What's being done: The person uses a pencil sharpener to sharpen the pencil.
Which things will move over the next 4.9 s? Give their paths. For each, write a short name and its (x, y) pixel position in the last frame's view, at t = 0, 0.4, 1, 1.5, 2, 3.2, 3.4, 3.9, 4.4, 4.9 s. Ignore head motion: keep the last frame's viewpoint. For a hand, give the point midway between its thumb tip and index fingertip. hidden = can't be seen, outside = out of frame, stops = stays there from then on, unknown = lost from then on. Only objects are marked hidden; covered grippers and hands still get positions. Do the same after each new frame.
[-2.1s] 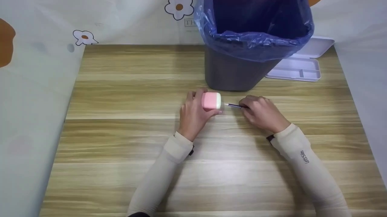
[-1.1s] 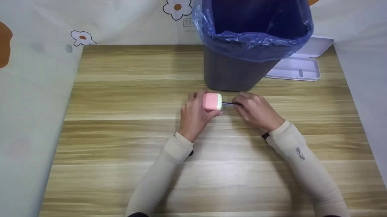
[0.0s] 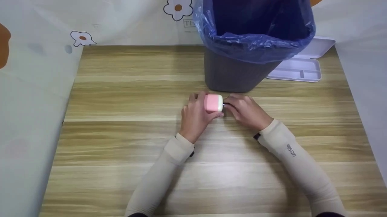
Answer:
left hand: (213, 106) (210, 107) (199, 105) (193, 116) (194, 114) (194, 93) (193, 94) (195, 102) (193, 109) (193, 117)
right hand: (221, 107) (216, 105) (209, 106) stops

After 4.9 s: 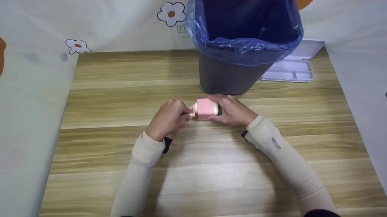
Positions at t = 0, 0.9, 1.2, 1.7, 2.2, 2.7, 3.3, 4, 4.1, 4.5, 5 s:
left hand: (189, 120) (188, 125) (190, 120) (189, 111) (187, 104) (189, 102) (188, 98) (189, 96) (189, 97) (188, 99) (188, 100)

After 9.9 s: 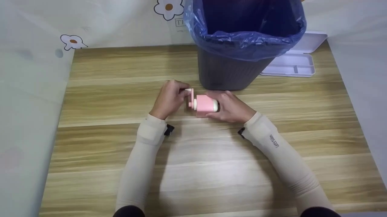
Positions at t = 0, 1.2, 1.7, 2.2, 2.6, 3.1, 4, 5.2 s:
left hand: (188, 94) (186, 97) (190, 104) (188, 116) (187, 122) (187, 125) (185, 113) (185, 97)

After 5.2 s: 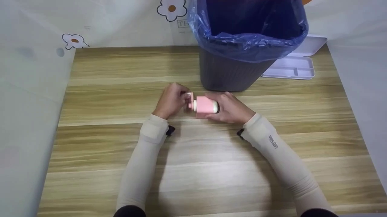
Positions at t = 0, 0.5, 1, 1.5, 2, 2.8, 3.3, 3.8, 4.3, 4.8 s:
left hand: (187, 98) (189, 95) (187, 102) (188, 115) (186, 126) (186, 125) (187, 116) (185, 107) (186, 101) (186, 97)

